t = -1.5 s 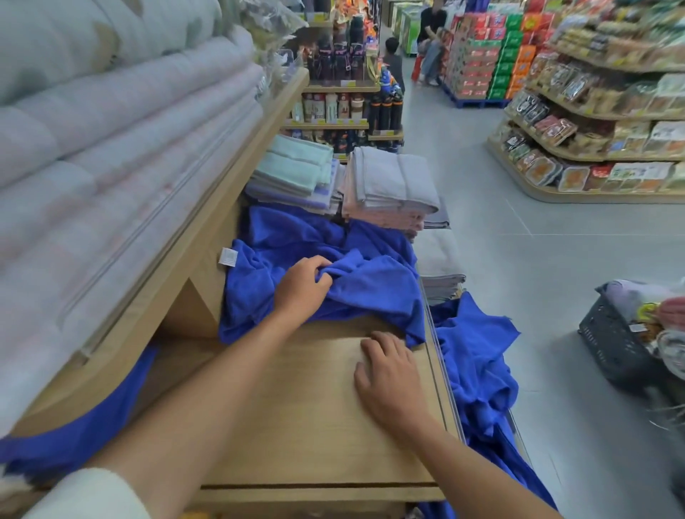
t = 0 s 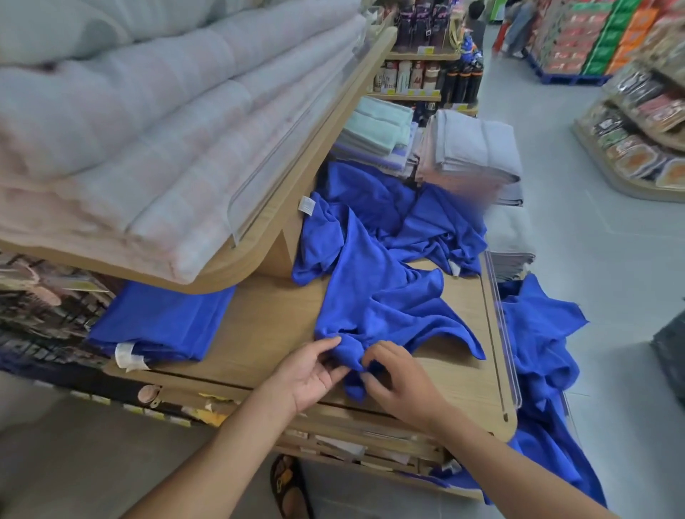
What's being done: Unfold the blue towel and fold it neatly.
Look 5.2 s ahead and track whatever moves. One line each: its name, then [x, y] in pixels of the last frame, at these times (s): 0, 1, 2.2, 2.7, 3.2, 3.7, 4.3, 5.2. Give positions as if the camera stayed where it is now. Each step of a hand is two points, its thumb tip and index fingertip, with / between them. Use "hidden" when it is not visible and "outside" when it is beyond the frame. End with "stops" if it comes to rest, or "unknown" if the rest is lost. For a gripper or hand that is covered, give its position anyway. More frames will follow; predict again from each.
blue towel: [375, 294] [360, 292] [364, 313] [351, 314] [371, 349] [373, 363] [432, 310] [446, 145]
left hand: [342, 345]/[347, 341] [306, 242]/[320, 242] [358, 275]/[349, 265] [338, 236]/[326, 243] [308, 224]/[316, 230] [363, 266]/[381, 257] [431, 124]/[473, 126] outside
right hand: [364, 376]/[364, 369] [372, 388]/[381, 384] [371, 383]/[373, 379] [405, 345]/[397, 330] [408, 252]/[383, 250] [365, 266]/[379, 262] [447, 140]/[470, 158] [532, 152]/[570, 165]

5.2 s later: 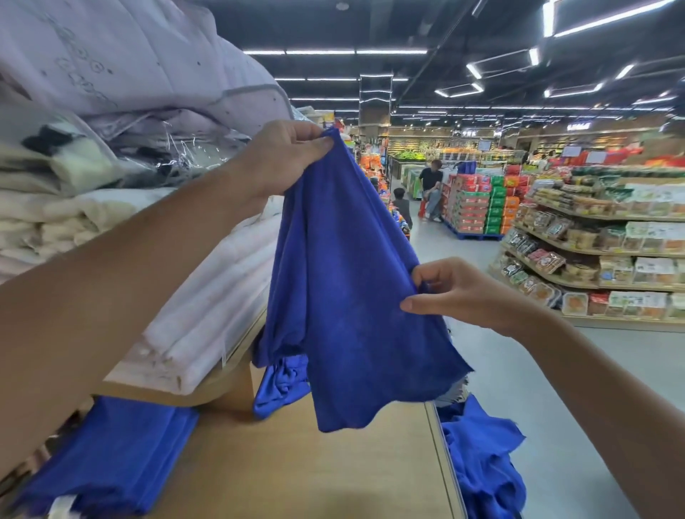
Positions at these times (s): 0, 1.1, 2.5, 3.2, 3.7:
blue towel: [353, 300] [372, 422] [331, 495] [328, 499] [322, 485]
left hand: [331, 137]/[341, 150] [217, 335]/[233, 336] outside outside outside
right hand: [398, 302]/[419, 308] [526, 329]/[521, 327] [343, 480]/[349, 452] stops

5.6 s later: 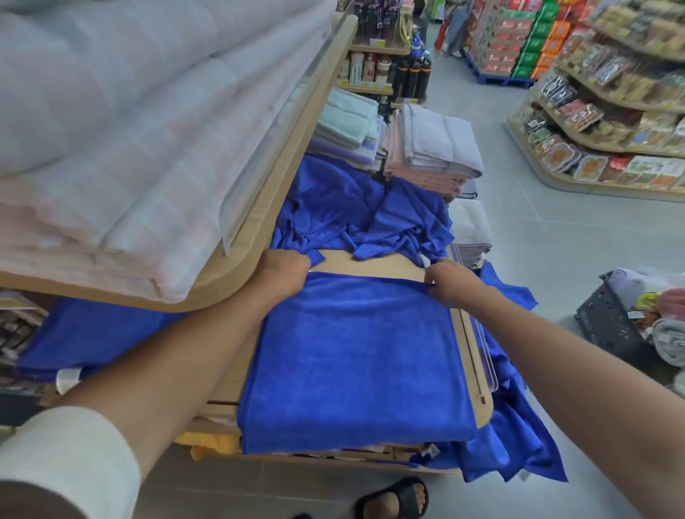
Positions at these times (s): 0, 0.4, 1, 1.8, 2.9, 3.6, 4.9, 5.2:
blue towel: [359, 358] [361, 336] [355, 369] [384, 371] [366, 358] [367, 356] [304, 364] [300, 364]
left hand: [290, 270]/[296, 271] [285, 224]/[292, 234] [265, 304]/[261, 295] [320, 359]/[317, 324] [339, 352]/[330, 309] [354, 357]/[340, 314] [295, 327]/[286, 296] [295, 333]/[287, 300]
right hand: [439, 287]/[437, 288] [445, 243]/[440, 238] [484, 337]/[480, 332] [329, 357]/[334, 326] [426, 366]/[466, 336] [433, 323]/[437, 325] [305, 335]/[326, 303] [303, 340]/[325, 307]

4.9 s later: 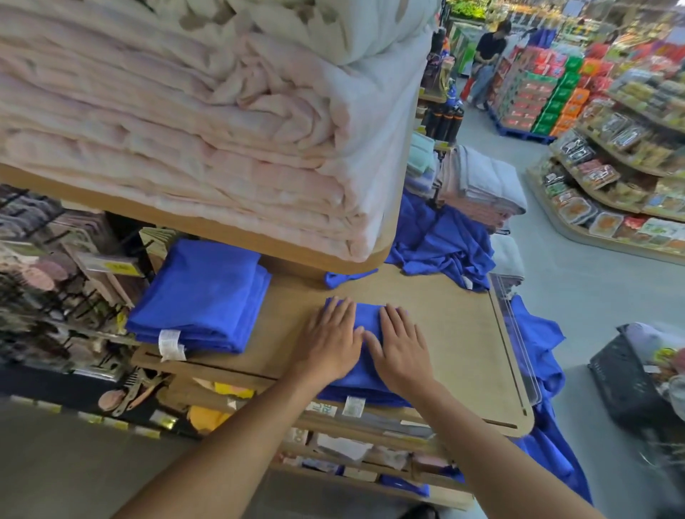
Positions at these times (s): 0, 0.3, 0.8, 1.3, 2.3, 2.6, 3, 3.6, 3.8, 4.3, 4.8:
blue towel: [362, 358] [358, 357] [368, 352] [337, 326] [182, 277] [197, 280] [209, 281] [216, 279] [223, 278] [236, 291] [236, 291]
left hand: [358, 323]/[350, 296] [354, 330]/[347, 300] [355, 332]/[348, 300] [313, 317]/[335, 319] [155, 256]/[148, 219] [180, 269]/[167, 237] [211, 276]/[201, 251] [218, 272]/[207, 252] [219, 274]/[207, 252] [331, 309]/[340, 289] [421, 264]/[418, 248]
right hand: [368, 331]/[384, 307] [365, 336]/[382, 310] [372, 348]/[382, 348] [361, 318]/[361, 290] [221, 282]/[224, 278] [236, 284]/[260, 259] [220, 289]/[232, 262] [225, 289]/[243, 262] [222, 288]/[240, 262] [398, 307]/[394, 302] [454, 334]/[460, 318]

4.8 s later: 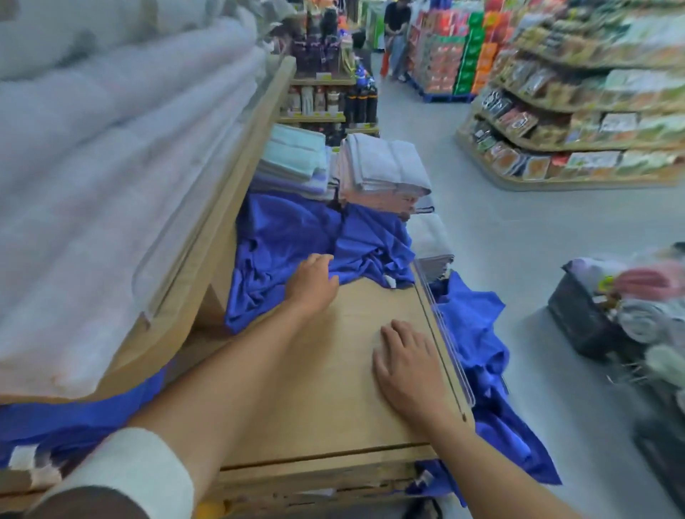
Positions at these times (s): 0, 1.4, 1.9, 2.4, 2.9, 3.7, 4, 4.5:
blue towel: [359, 244] [304, 360] [294, 379] [287, 395] [294, 391] [314, 385] [315, 369] [316, 367]
left hand: [333, 277]/[329, 258] [288, 397]/[289, 377] [273, 441]/[260, 453] [263, 475]/[279, 475] [244, 441]/[280, 416] [257, 376]/[251, 389] [272, 298]/[261, 294] [290, 245]/[293, 235]
right hand: [378, 349]/[386, 326] [378, 347]/[376, 334] [357, 342]/[347, 349] [349, 382]/[333, 362] [319, 508]/[330, 466] [359, 384]/[375, 414] [357, 389]/[375, 419] [358, 394]/[379, 419]

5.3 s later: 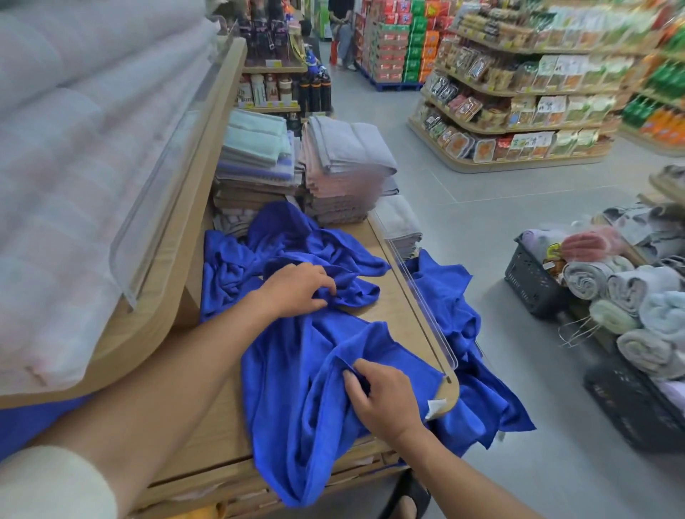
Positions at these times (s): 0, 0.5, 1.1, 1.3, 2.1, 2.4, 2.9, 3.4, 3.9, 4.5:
blue towel: [316, 358] [312, 361] [333, 360] [350, 345] [322, 314] [329, 254] [358, 216] [349, 230] [368, 223] [401, 416]
left hand: [324, 303]/[331, 296] [315, 306]/[329, 297] [331, 233]/[334, 256] [329, 250]/[342, 262] [321, 75]/[344, 97] outside outside outside outside outside/[38, 379]
right hand: [348, 371]/[369, 390] [347, 370]/[367, 390] [360, 310]/[346, 314] [354, 266]/[359, 270] [351, 202]/[341, 206] [407, 202]/[438, 206] [444, 202]/[454, 207] [467, 217]/[472, 219] [504, 165]/[477, 185] [550, 236]/[506, 236]

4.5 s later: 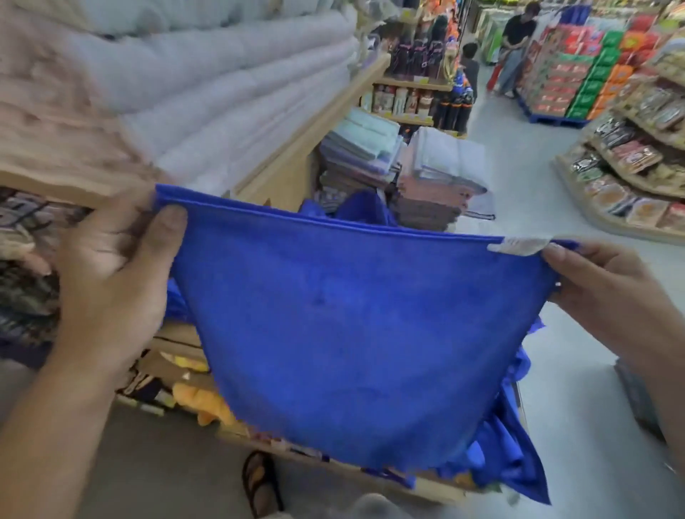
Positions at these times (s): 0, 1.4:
blue towel: [359, 332] [340, 325]
left hand: [154, 203]/[179, 210] [220, 364]/[227, 362]
right hand: [555, 253]/[520, 246] [439, 373]/[434, 368]

